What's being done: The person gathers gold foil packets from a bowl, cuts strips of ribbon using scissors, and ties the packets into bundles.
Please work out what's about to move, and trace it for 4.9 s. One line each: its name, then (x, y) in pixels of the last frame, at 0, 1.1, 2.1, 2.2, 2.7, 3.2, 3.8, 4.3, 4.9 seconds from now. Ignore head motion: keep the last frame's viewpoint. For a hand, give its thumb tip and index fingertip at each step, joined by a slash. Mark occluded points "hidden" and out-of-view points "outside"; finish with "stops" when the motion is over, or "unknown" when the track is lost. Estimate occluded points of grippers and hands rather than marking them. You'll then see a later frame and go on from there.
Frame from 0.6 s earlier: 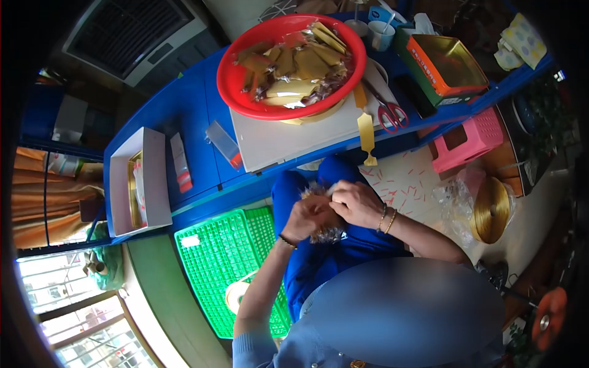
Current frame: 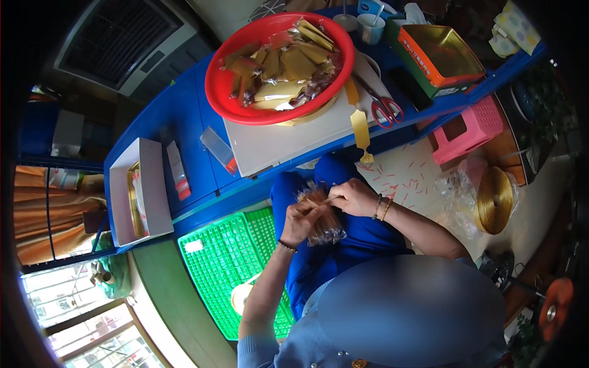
bundle of gold foil packets: (320, 217) (320, 220) (309, 257) (310, 267) (313, 277) (314, 275) (315, 280) (312, 286) (306, 287)
thin cream ribbon strip: (322, 202) (312, 202) (300, 246) (303, 256) (311, 266) (313, 266) (319, 266) (318, 277) (304, 270)
left hand: (324, 208)/(325, 210) (312, 204)/(317, 209) (293, 234)/(298, 245) (294, 245)/(299, 253) (290, 244)/(300, 254) (285, 261)/(295, 248) (310, 265)/(314, 265) (318, 267)/(322, 265) (307, 271)/(306, 274)
right hand: (334, 203)/(329, 196) (319, 205)/(322, 200) (311, 256)/(324, 252) (316, 261)/(325, 262) (318, 261)/(329, 267) (323, 259)/(333, 268) (324, 262)/(332, 272) (318, 273)/(325, 267) (310, 281)/(320, 274)

